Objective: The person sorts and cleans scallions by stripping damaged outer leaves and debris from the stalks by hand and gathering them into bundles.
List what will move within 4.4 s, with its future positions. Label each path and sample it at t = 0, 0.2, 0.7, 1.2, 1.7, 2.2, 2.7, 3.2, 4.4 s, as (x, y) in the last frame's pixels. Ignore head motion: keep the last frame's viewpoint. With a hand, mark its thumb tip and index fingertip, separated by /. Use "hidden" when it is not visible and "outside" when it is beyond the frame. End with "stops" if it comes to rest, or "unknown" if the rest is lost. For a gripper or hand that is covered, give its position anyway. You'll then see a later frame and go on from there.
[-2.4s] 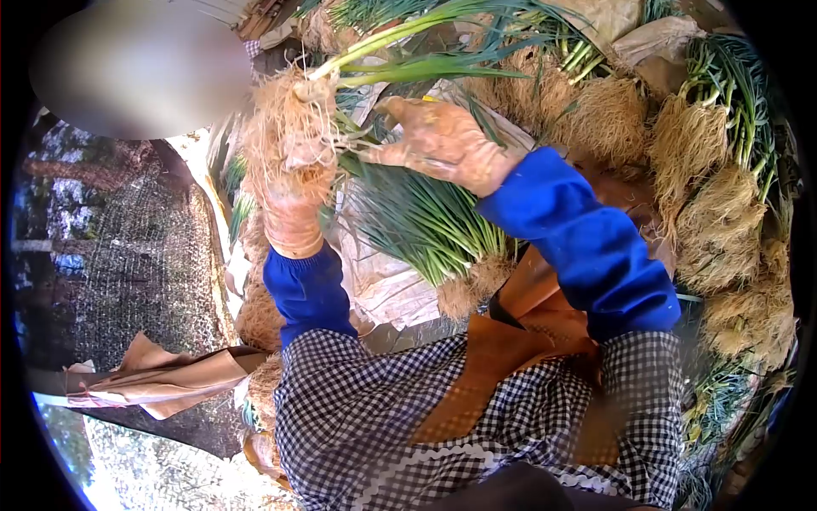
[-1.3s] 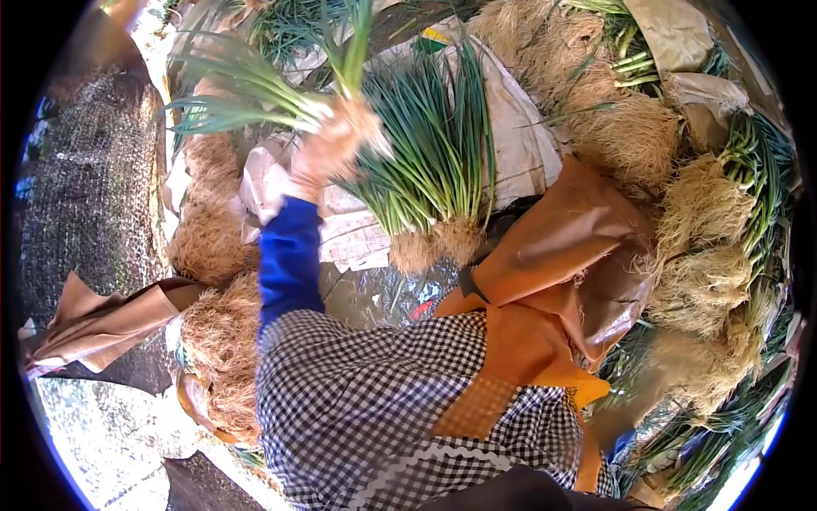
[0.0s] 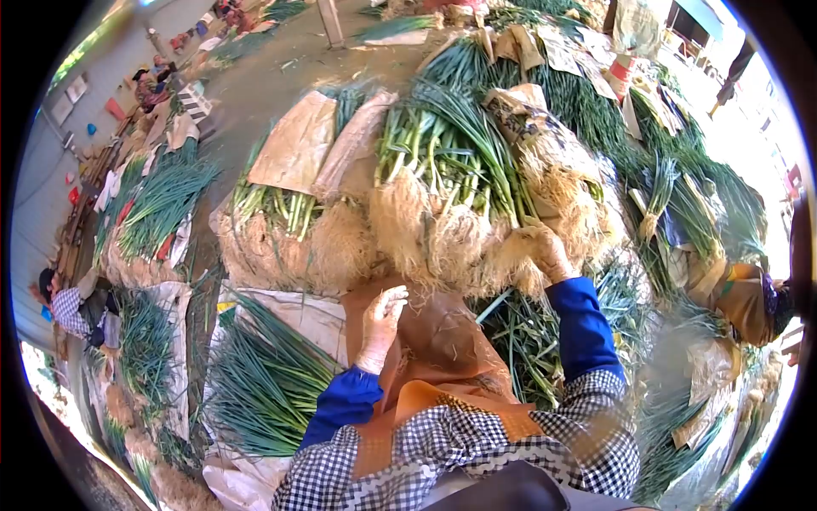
bunch of scallions: (508, 192) (503, 182) (502, 241) (503, 250) (494, 238) (498, 235) (495, 245) (497, 250) (483, 248)
left hand: (401, 302)/(401, 289) (449, 296)/(452, 280) (503, 323)/(508, 319) (501, 313)/(508, 315) (487, 303)/(496, 312) (491, 309)/(494, 314) (492, 307)/(499, 315) (494, 322)/(496, 312) (474, 312)/(479, 320)
right hand: (523, 225)/(515, 222) (506, 209)/(519, 208) (502, 294)/(499, 292) (533, 289)/(533, 295) (530, 319)/(533, 331) (499, 246)/(505, 254) (573, 324)/(581, 327) (503, 315)/(512, 321) (521, 308)/(513, 316)

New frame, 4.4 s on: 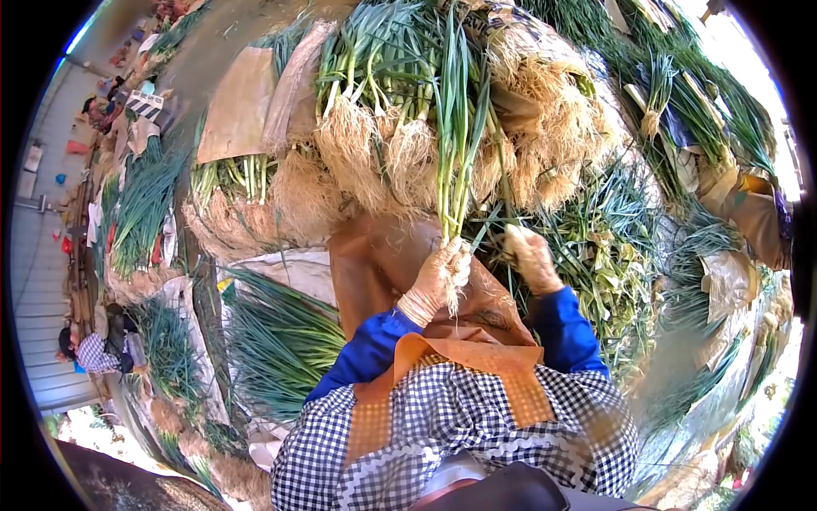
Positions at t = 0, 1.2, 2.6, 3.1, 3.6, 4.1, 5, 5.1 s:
bunch of scallions: (454, 166) (464, 164) (449, 145) (324, 151) (376, 202) (387, 201) stops
single scallion: hidden hidden (489, 110) (480, 94) (486, 156) (490, 172) stops
left hand: (457, 242)/(464, 250) (459, 243)/(475, 241) (458, 235)/(470, 233) (398, 207)/(409, 197) (497, 266)/(487, 261) (492, 264)/(482, 265) (484, 254)/(475, 252) (487, 258)/(478, 255)
right hand: (512, 230)/(504, 240) (539, 222)/(543, 219) (461, 186)/(458, 162) (473, 123)/(484, 123) (485, 221)/(487, 220) (516, 274)/(527, 274) (548, 260)/(557, 258) (506, 229)/(513, 225)

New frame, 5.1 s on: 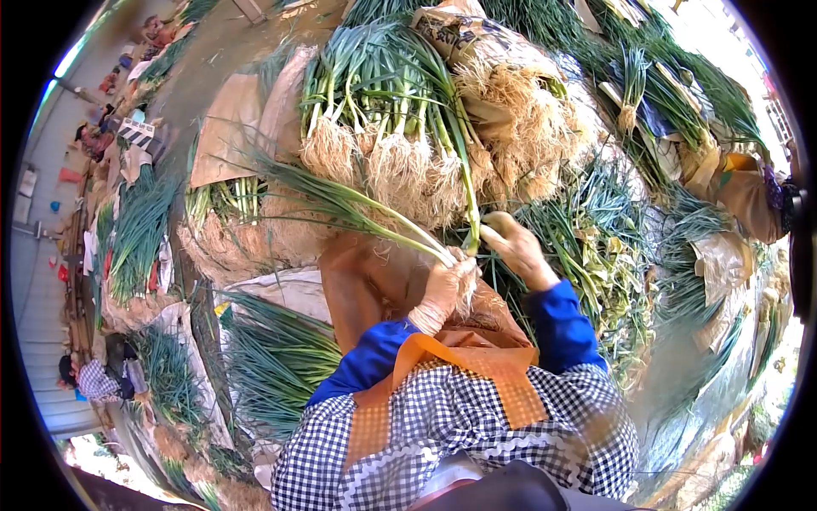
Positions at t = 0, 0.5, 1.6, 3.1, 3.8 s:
bunch of scallions: (370, 213) (372, 216) (341, 201) (312, 240) (312, 245)
single scallion: (467, 179) (464, 175) (424, 163) hidden hidden
left hand: (471, 260)/(462, 258) (468, 256)/(469, 256) (402, 243)/(423, 241) (415, 269)/(420, 264) (407, 271)/(407, 259)
right hand: (486, 230)/(493, 227) (471, 237)/(466, 247) (519, 262)/(528, 259) (434, 245)/(440, 239) (446, 252)/(445, 239)

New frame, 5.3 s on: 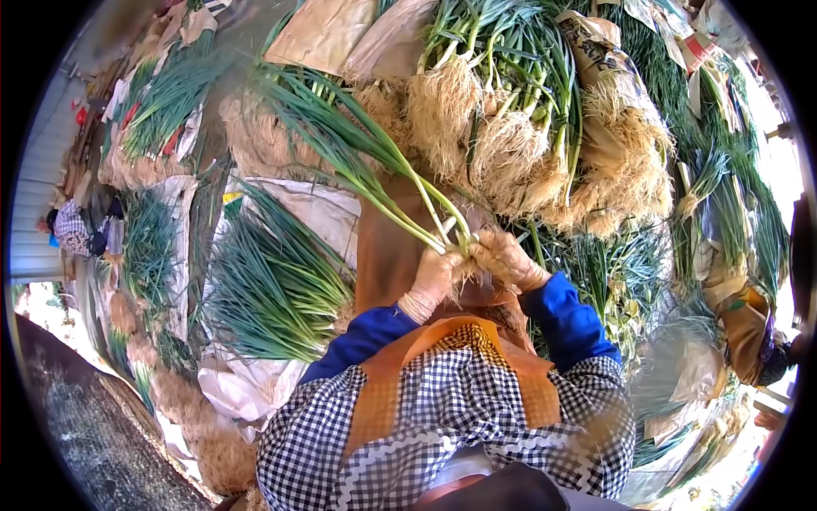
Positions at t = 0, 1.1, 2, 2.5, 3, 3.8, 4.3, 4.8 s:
bunch of scallions: (383, 181) (395, 174) (394, 172) (427, 190) (432, 193) (430, 192) (426, 187) (421, 197)
pair of scallions: (574, 143) (574, 143) (574, 143) (569, 174) (588, 198) (576, 183) (575, 187) (563, 209)
left hand: (469, 257)/(460, 224) (474, 221)/(483, 224) (481, 233)/(487, 226) (533, 268)/(530, 261) (532, 265)/(536, 265) (525, 262)/(533, 261) (514, 262)/(521, 263) (501, 276)/(512, 276)
right hand: (476, 251)/(467, 249) (560, 287)/(567, 272) (532, 213)/(539, 210) (535, 221)/(541, 231) (562, 240)/(564, 248) (585, 236)/(552, 236) (574, 229)/(551, 230) (522, 266)/(519, 248)

